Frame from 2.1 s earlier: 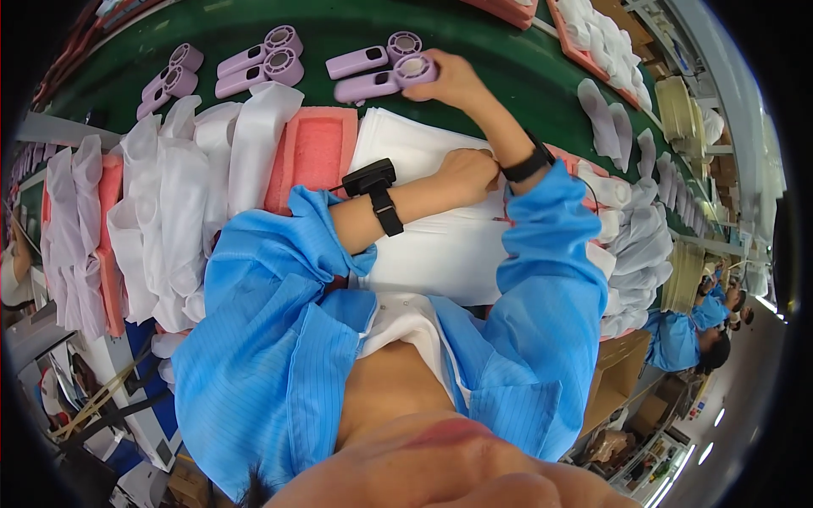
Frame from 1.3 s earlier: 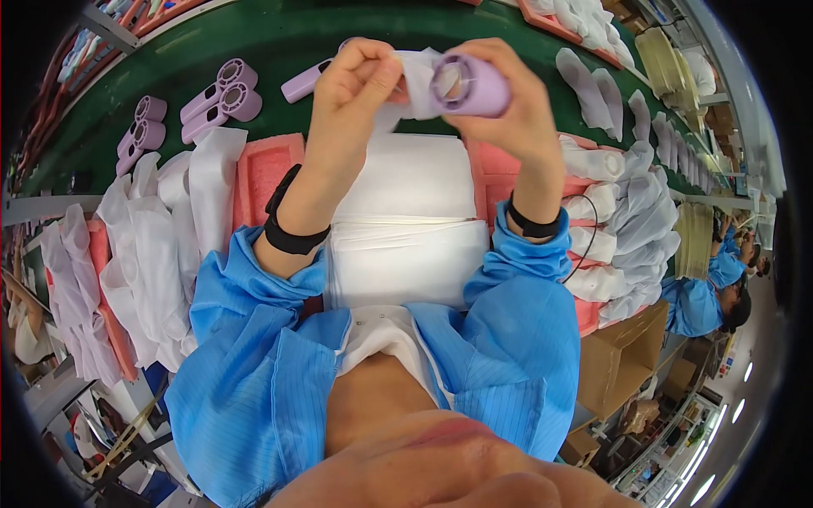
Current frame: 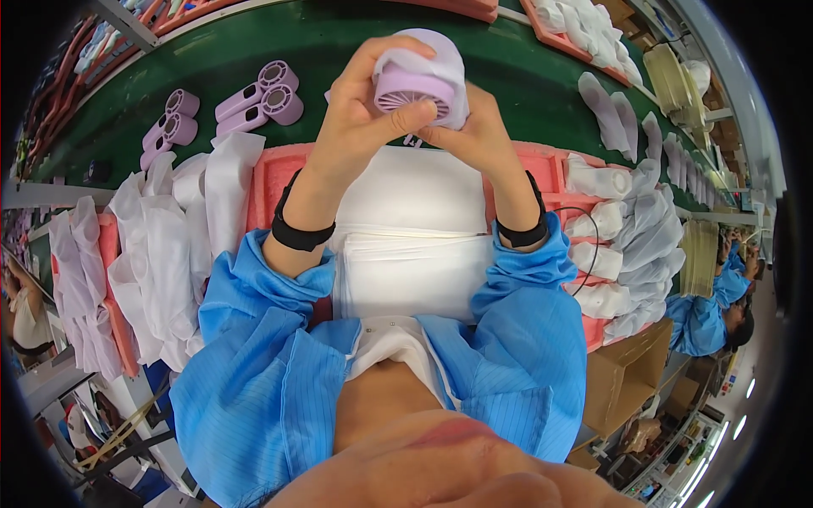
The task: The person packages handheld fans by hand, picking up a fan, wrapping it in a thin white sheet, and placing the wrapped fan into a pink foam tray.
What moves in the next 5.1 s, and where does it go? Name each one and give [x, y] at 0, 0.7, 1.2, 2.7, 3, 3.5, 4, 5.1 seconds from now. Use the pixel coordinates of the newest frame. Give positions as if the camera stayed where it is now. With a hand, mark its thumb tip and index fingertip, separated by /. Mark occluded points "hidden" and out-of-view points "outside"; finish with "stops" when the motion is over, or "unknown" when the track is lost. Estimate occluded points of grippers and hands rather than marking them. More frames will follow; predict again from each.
lilac handheld fan: [417, 86] [427, 67] [440, 68] [546, 94] stops
lilac handheld fan: [324, 88] [324, 88] [324, 88] [544, 86] [470, 96] [455, 97] [428, 101] [415, 82]
thin white wrapping sleeve: [428, 66] [428, 59] [435, 63] [546, 94] stops
thin white wrapping sleeve: hidden hidden hidden [415, 142] [398, 116] [389, 116] [411, 81] [429, 71]
left hand: [433, 103]/[416, 43] [443, 97]/[404, 54] [395, 74]/[385, 65] [426, 98]/[418, 101] [409, 74]/[412, 80] [399, 78]/[399, 79] [419, 88]/[423, 75] [416, 98]/[403, 50]
right hand: [418, 116]/[437, 70] [439, 96]/[458, 81] [451, 98]/[463, 86] [545, 108]/[581, 66] [464, 119]/[482, 66] [445, 124]/[467, 70] [408, 121]/[433, 54] [402, 125]/[417, 83]

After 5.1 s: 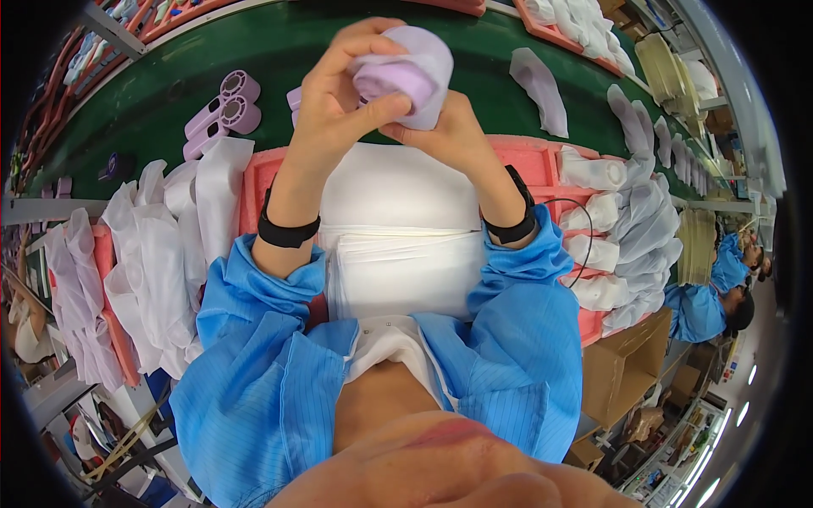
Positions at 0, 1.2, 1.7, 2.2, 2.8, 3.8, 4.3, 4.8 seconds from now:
lilac handheld fan: [400, 81] [541, 92] stops
lilac handheld fan: [297, 117] [367, 105] [427, 85] [543, 114] [428, 100] [455, 84] [403, 79] [414, 58]
thin white wrapping sleeve: [414, 69] [541, 92] stops
thin white wrapping sleeve: hidden [375, 173] [384, 172] [406, 158] [398, 90] [451, 72] [415, 67] [412, 53]
left hand: [403, 97]/[387, 49] [463, 192]/[455, 172] [458, 182]/[455, 179] [431, 118]/[427, 120] [381, 68]/[386, 59] [428, 122]/[441, 71] [415, 95]/[399, 38] [404, 79]/[383, 65]
right hand: [391, 123]/[405, 81] [401, 116]/[405, 84] [419, 98]/[444, 61] [560, 131]/[584, 83] [422, 123]/[429, 64] [425, 95]/[462, 51] [400, 124]/[409, 88] [434, 96]/[448, 71]

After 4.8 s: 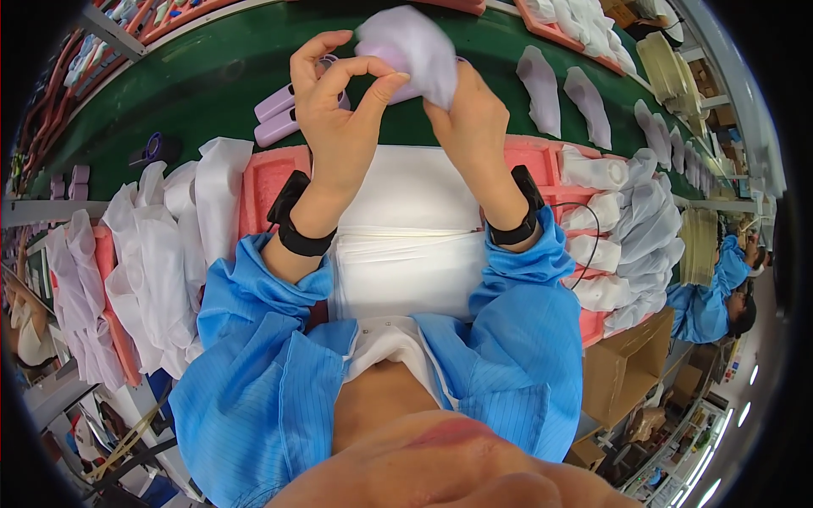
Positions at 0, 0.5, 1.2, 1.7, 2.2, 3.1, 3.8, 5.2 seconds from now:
lilac handheld fan: [409, 58] [396, 65] [432, 91] [412, 67] [432, 77] [559, 101] stops
lilac handheld fan: [409, 91] [409, 91] [409, 91] [409, 91] [409, 91] [458, 85] [538, 104] [430, 100]
thin white wrapping sleeve: [409, 53] [400, 60] [429, 84] [407, 62] [424, 68] [559, 101] stops
thin white wrapping sleeve: hidden hidden hidden hidden hidden [389, 173] [440, 143] [404, 75]
left hand: [401, 80]/[380, 65] [380, 68]/[368, 61] [367, 58]/[375, 65] [386, 66]/[372, 64] [381, 68]/[365, 64] [460, 187]/[456, 181] [424, 101]/[421, 103] [428, 102]/[416, 92]
right hand: [433, 96]/[446, 71] [438, 93]/[449, 69] [453, 125]/[455, 102] [431, 112]/[453, 94] [450, 109]/[469, 97] [473, 92]/[488, 62] [553, 123]/[585, 71] [414, 112]/[420, 61]

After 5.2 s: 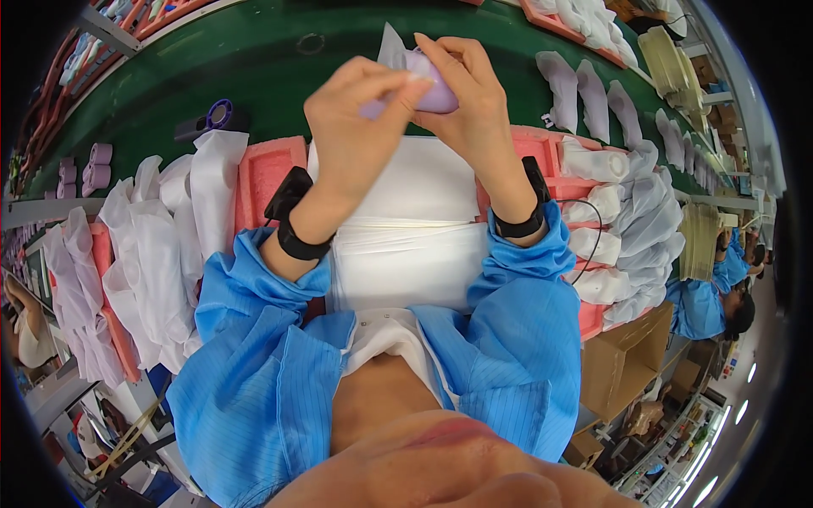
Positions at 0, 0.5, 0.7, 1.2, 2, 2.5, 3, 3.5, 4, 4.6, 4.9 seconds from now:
lilac handheld fan: [427, 86] [427, 74] [320, 73] [364, 56] [519, 71] [541, 84] stops
lilac handheld fan: [372, 109] [372, 109] [372, 109] [372, 109] [372, 109] [439, 93] [475, 77] [478, 99] [429, 80] [443, 69] [377, 74]
thin white wrapping sleeve: [396, 58] [407, 57] [330, 56] [341, 49] [517, 67] [541, 84] stops
thin white wrapping sleeve: hidden hidden hidden hidden hidden [379, 164] [430, 174] [418, 107] [385, 58] [440, 64] [377, 54]
left hand: [427, 90]/[415, 80] [430, 107]/[433, 56] [413, 86]/[392, 32] [409, 74]/[381, 51] [463, 161]/[453, 144] [462, 179]/[455, 164] [450, 148]/[448, 144] [407, 75]/[412, 75] [389, 56]/[399, 59] [440, 111]/[442, 72] [421, 92]/[405, 37]
right hand: [413, 101]/[419, 50] [416, 91]/[460, 50] [396, 113]/[431, 52] [419, 95]/[434, 63] [511, 85]/[529, 71] [454, 102]/[458, 70] [477, 90]/[493, 49] [510, 120]/[534, 62] [449, 103]/[467, 48] [426, 90]/[458, 43] [402, 114]/[422, 56]

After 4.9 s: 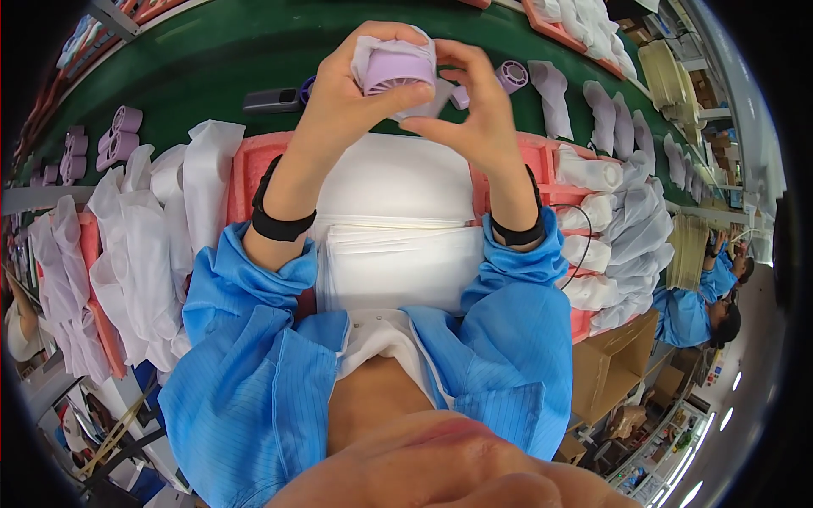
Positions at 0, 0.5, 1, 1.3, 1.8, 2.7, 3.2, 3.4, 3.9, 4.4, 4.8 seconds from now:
lilac handheld fan: [398, 74] [399, 55] [406, 64] [456, 80] stops
lilac handheld fan: [500, 80] [500, 80] [500, 80] [500, 80] [514, 96] [521, 100] [522, 96] [531, 84] [489, 96] [445, 89] [453, 76]
thin white wrapping sleeve: [396, 53] [401, 49] [403, 57] [459, 82] stops
thin white wrapping sleeve: hidden hidden hidden hidden [378, 162] [385, 162] [422, 164] [413, 156] [416, 88] [420, 65] [442, 68]
left hand: [428, 94]/[417, 37] [407, 63]/[383, 45] [352, 42]/[343, 39] [441, 121]/[430, 109] [458, 187]/[454, 169] [458, 182]/[452, 175] [450, 141]/[445, 135] [440, 122]/[435, 118] [406, 61]/[406, 59] [430, 102]/[433, 65] [437, 106]/[444, 55]
right hand: [406, 114]/[430, 57] [427, 97]/[442, 74] [403, 97]/[423, 83] [437, 81]/[450, 63] [516, 77]/[541, 78] [520, 119]/[531, 88] [519, 111]/[535, 85] [525, 103]/[543, 81] [477, 123]/[486, 65] [428, 103]/[433, 45] [418, 103]/[457, 41]

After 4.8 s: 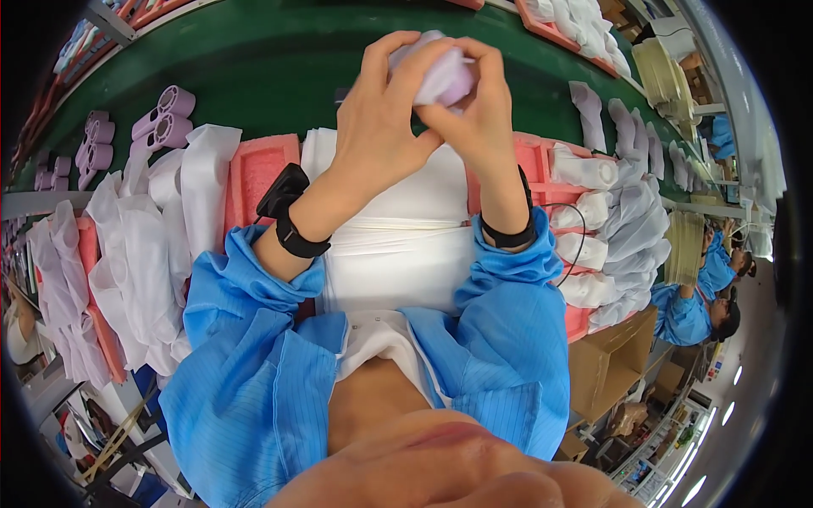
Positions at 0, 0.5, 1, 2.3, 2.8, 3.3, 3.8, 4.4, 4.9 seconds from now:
lilac handheld fan: [442, 76] [418, 47] [422, 40] [537, 79] [544, 88] stops
dark grey and purple handheld fan: [332, 97] [332, 97] [332, 97] [332, 97] [442, 91] [491, 75] [470, 92] [460, 82] [390, 72]
thin white wrapping sleeve: [434, 69] [426, 43] [425, 38] [535, 77] [544, 88] stops
thin white wrapping sleeve: hidden hidden hidden [372, 163] [375, 163] [414, 153] [411, 88] [426, 64] [387, 49]
left hand: [431, 106]/[437, 56] [403, 71]/[367, 21] [416, 86]/[391, 67] [457, 187]/[452, 168] [452, 176]/[445, 170] [439, 125]/[432, 122] [399, 61]/[401, 59] [437, 107]/[448, 83] [392, 80]/[392, 33]
right hand: [412, 104]/[450, 41] [422, 95]/[433, 66] [431, 87]/[447, 67] [533, 100]/[551, 90] [450, 106]/[461, 60] [474, 92]/[497, 51] [458, 111]/[476, 51] [426, 96]/[446, 35] [412, 115]/[426, 47]

